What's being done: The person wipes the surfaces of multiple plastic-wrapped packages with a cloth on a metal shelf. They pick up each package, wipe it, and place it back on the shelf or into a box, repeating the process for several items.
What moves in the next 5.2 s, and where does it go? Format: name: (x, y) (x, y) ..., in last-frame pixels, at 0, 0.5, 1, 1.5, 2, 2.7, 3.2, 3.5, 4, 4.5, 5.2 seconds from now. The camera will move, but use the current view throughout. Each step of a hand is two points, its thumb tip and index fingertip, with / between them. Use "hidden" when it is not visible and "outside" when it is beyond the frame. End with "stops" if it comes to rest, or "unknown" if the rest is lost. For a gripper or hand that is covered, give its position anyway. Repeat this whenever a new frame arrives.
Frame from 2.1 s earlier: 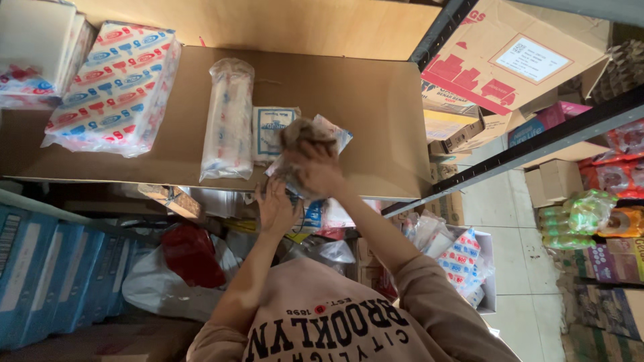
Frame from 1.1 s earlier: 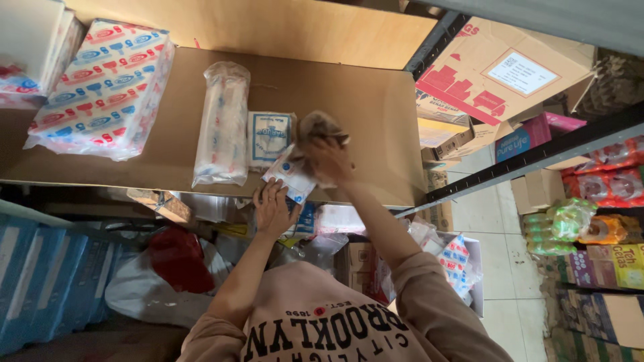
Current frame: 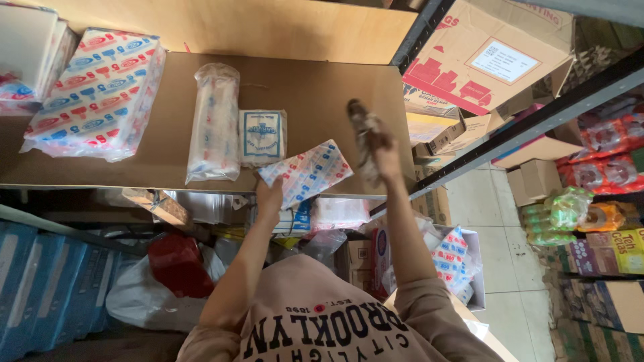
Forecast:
brown wiping cloth: (366, 136) (322, 148) (330, 152) (320, 167) (336, 153) (341, 163) (308, 155) (306, 156) (356, 154) (392, 162) (293, 174)
small red-and-blue printed plastic packet: (307, 173) (287, 182) (289, 181) (292, 178) (292, 181) (299, 174) (285, 183) (285, 183) (305, 175) (328, 133) (325, 151)
left hand: (277, 174)/(278, 172) (271, 179)/(274, 178) (271, 178)/(275, 177) (270, 179)/(275, 180) (272, 178)/(276, 178) (271, 177)/(275, 176) (272, 178)/(277, 178) (272, 179)/(276, 178) (276, 177)/(279, 176) (333, 162)/(338, 150) (287, 170)/(300, 167)
right hand: (374, 133)/(372, 132) (308, 172)/(300, 157) (312, 174)/(308, 160) (309, 195)/(302, 176) (318, 174)/(313, 162) (331, 194)/(325, 177) (302, 178)/(291, 164) (300, 178)/(291, 163) (341, 163)/(338, 151) (395, 156)/(396, 147) (299, 194)/(303, 167)

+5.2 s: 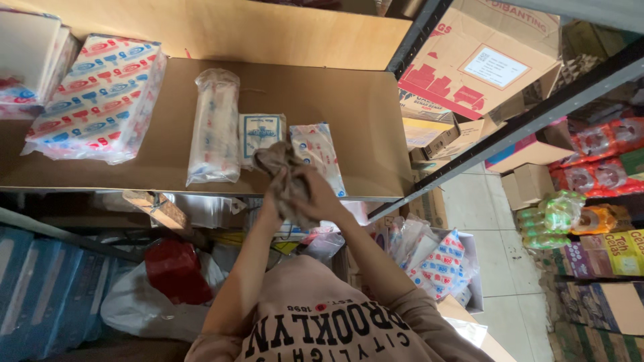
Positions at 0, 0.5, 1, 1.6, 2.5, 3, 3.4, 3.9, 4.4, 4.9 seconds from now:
brown wiping cloth: (286, 179) (221, 194) (209, 190) (244, 154) (358, 229) stops
small red-and-blue printed plastic packet: (318, 156) (311, 156) (312, 156) (304, 166) (266, 216) stops
flat plastic pack printed "800": (443, 264) (443, 264) (443, 264) (443, 264) (443, 264) (443, 264) (501, 284) (489, 283) (486, 284) (498, 287)
left hand: (281, 174)/(294, 171) (213, 185)/(220, 177) (211, 180)/(217, 175) (255, 192)/(257, 158) (418, 321)/(426, 311) (414, 318)/(417, 311) (394, 322)/(395, 315) (385, 322)/(386, 315) stops
right hand: (292, 198)/(296, 171) (289, 185)/(294, 162) (288, 181)/(294, 160) (281, 208)/(292, 192) (402, 313)/(407, 303) (406, 311)/(408, 304) (411, 305)/(408, 307) (415, 313)/(408, 316) (408, 316)/(401, 315) (406, 317)/(402, 316)

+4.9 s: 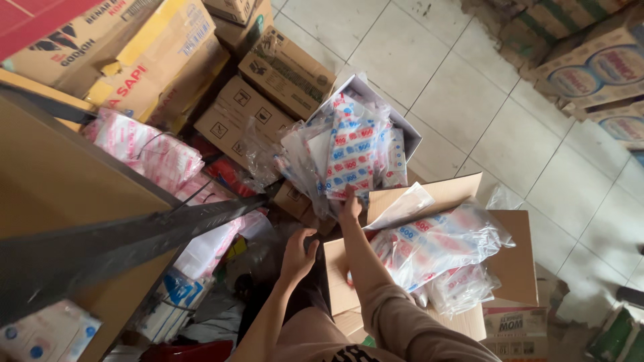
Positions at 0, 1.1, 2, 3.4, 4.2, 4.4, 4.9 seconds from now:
flat plastic pack printed "800": (351, 149) (151, 319) outside outside (22, 214) (10, 181) (12, 217)
left hand: (317, 241)/(314, 231) (133, 345)/(92, 348) (61, 273)/(23, 259) (15, 283)/outside (50, 258)/outside (48, 258)/outside (44, 260)/outside
right hand: (349, 182)/(348, 182) (184, 319)/(171, 299) outside (2, 202)/outside (3, 133)/outside (12, 256)/outside (50, 113)/outside

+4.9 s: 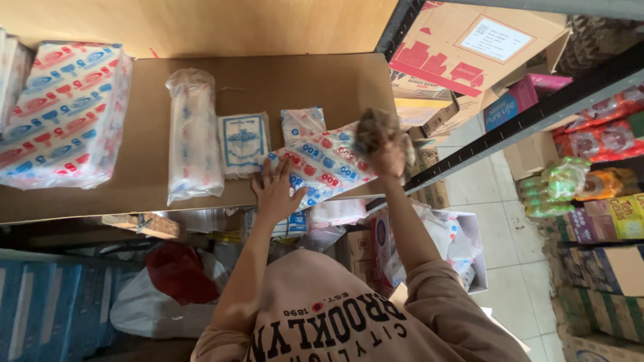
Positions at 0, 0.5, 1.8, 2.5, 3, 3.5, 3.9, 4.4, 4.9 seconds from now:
brown wiping cloth: (380, 137) (303, 163) (338, 144) (403, 131) (430, 123) (312, 169) (372, 123) (305, 166) (367, 125)
flat plastic pack printed "800": (324, 164) (346, 155) (326, 169) (341, 158) (355, 143) (351, 152) (324, 165) (345, 150) (319, 165)
left hand: (305, 190)/(289, 162) (303, 190)/(288, 161) (306, 191)/(291, 161) (320, 160)/(283, 138) (334, 168)/(340, 163) (303, 203)/(304, 198) (300, 202)/(304, 195) stops
right hand: (379, 148)/(377, 119) (303, 175)/(293, 153) (332, 164)/(336, 138) (404, 128)/(405, 119) (426, 128)/(431, 118) (313, 179)/(310, 167) (364, 137)/(362, 115) (306, 179)/(300, 161) (364, 130)/(360, 113)

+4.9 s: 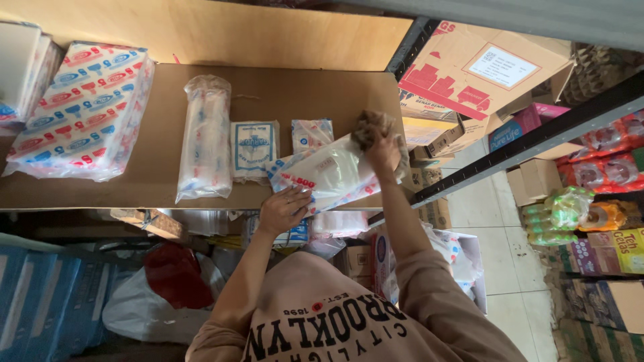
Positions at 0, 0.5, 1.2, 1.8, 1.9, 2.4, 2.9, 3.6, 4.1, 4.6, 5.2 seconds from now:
brown wiping cloth: (376, 137) (329, 165) (379, 145) (348, 180) (362, 182) (351, 187) (342, 189) (356, 159) (367, 151) (305, 177) (382, 155)
flat plastic pack printed "800": (330, 171) (358, 154) (327, 175) (308, 160) (294, 155) (147, 64) (161, 119) (157, 114) stops
flat plastic pack printed "5": (352, 190) (352, 190) (352, 190) (352, 190) (352, 190) (352, 190) (352, 190) (352, 190) (308, 177) (337, 168) (321, 173)
left hand: (306, 205)/(309, 198) (306, 205)/(309, 198) (307, 206)/(308, 199) (296, 169)/(296, 164) (280, 154)/(281, 147) (123, 92)/(116, 89) (174, 163)/(180, 153) (289, 179)/(279, 158) (297, 195)/(281, 171) (305, 216)/(283, 170) (308, 218)/(280, 172)
right hand: (372, 142)/(369, 126) (326, 179)/(321, 157) (373, 157)/(374, 138) (355, 191)/(353, 174) (364, 188)/(365, 170) (352, 195)/(352, 182) (345, 198)/(347, 182) (351, 177)/(363, 156) (363, 168)/(361, 145) (297, 203)/(297, 184) (377, 172)/(374, 152)

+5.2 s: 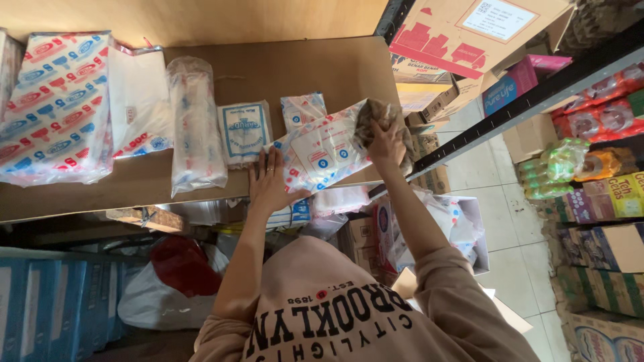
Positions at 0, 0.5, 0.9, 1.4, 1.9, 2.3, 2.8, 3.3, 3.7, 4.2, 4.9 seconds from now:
brown wiping cloth: (380, 125) (343, 160) (365, 117) (306, 160) (355, 172) (407, 142) (321, 144) (347, 117) (320, 137) (350, 116) (296, 154)
flat plastic pack printed "5": (327, 150) (333, 137) (321, 151) (341, 136) (330, 143) (332, 127) (305, 167) (314, 159) (309, 166) (314, 159) (337, 141)
left hand: (310, 196)/(276, 151) (311, 194)/(278, 149) (306, 205)/(275, 148) (300, 211)/(270, 148) (289, 191)/(300, 162) (303, 128)/(301, 125) (269, 170)/(272, 166) (271, 169)/(272, 167) (273, 170)/(273, 168) (272, 169)/(274, 167) (268, 170)/(270, 171)
right hand: (375, 142)/(371, 122) (332, 186)/(333, 162) (357, 131)/(352, 113) (299, 187)/(286, 169) (364, 191)/(356, 174) (408, 164)/(409, 148) (325, 167)/(328, 145) (345, 137)/(342, 120) (318, 148)/(319, 137) (345, 137)/(344, 117) (290, 173)/(289, 155)

